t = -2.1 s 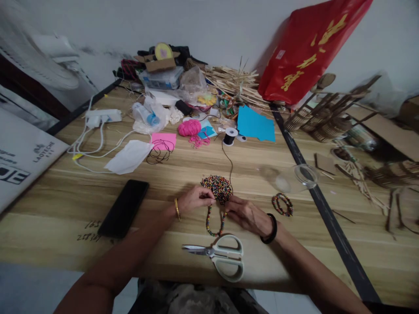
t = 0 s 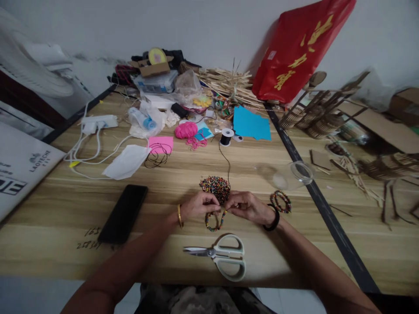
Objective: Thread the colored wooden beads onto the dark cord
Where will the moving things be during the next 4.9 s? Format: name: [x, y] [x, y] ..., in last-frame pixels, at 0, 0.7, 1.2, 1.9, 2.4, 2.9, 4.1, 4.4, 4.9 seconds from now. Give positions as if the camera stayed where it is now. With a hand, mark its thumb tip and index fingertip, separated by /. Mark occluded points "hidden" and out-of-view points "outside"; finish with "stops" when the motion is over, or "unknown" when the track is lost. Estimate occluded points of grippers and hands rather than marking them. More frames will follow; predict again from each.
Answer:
left hand: [223, 209]/[219, 211] [229, 215]/[223, 219] [229, 216]/[222, 221] [229, 214]/[222, 221] [228, 213]/[222, 220] [227, 214]/[222, 218] [224, 216]/[219, 213] stops

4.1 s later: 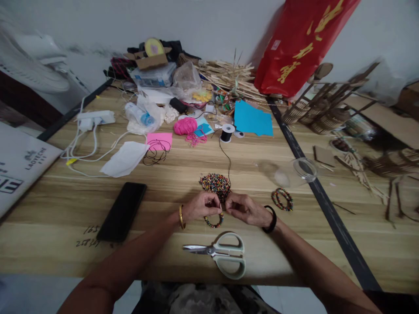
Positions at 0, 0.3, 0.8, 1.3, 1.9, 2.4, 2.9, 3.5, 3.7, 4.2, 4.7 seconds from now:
strand of multicolored wooden beads: [213, 218] [212, 219] [212, 219] [212, 218] [211, 217] [211, 217] [217, 215] [222, 216] [222, 215] stops
right hand: [227, 211]/[229, 213] [229, 212]/[229, 213] [225, 211]/[227, 214] [221, 220]/[219, 223] [222, 219]/[219, 221] [221, 219]/[219, 217] [223, 209]/[222, 210] [225, 212]/[224, 215] [226, 209]/[225, 211] [227, 205]/[228, 209] [227, 208]/[224, 211]

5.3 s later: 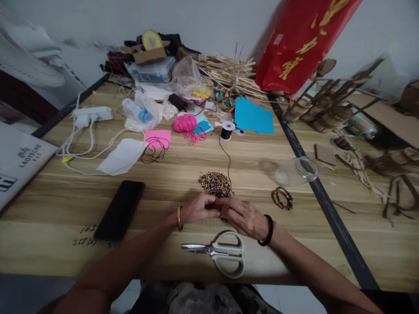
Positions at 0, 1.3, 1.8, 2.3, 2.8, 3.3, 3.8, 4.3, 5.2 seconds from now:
right hand: [226, 217]/[219, 215] [224, 209]/[223, 211] stops

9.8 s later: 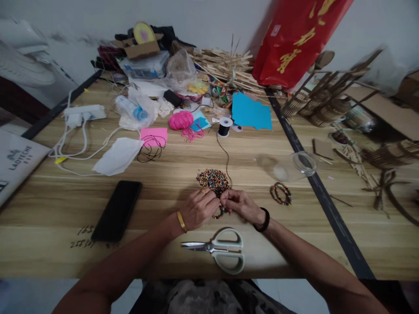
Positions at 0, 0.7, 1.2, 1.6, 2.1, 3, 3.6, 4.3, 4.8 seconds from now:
right hand: [221, 202]/[223, 206] [220, 202]/[224, 206] [224, 202]/[225, 205] [222, 203]/[221, 199] [221, 205]/[221, 206] [222, 205]/[223, 208] [223, 206]/[222, 210] [222, 205]/[220, 208] [223, 207]/[226, 215]

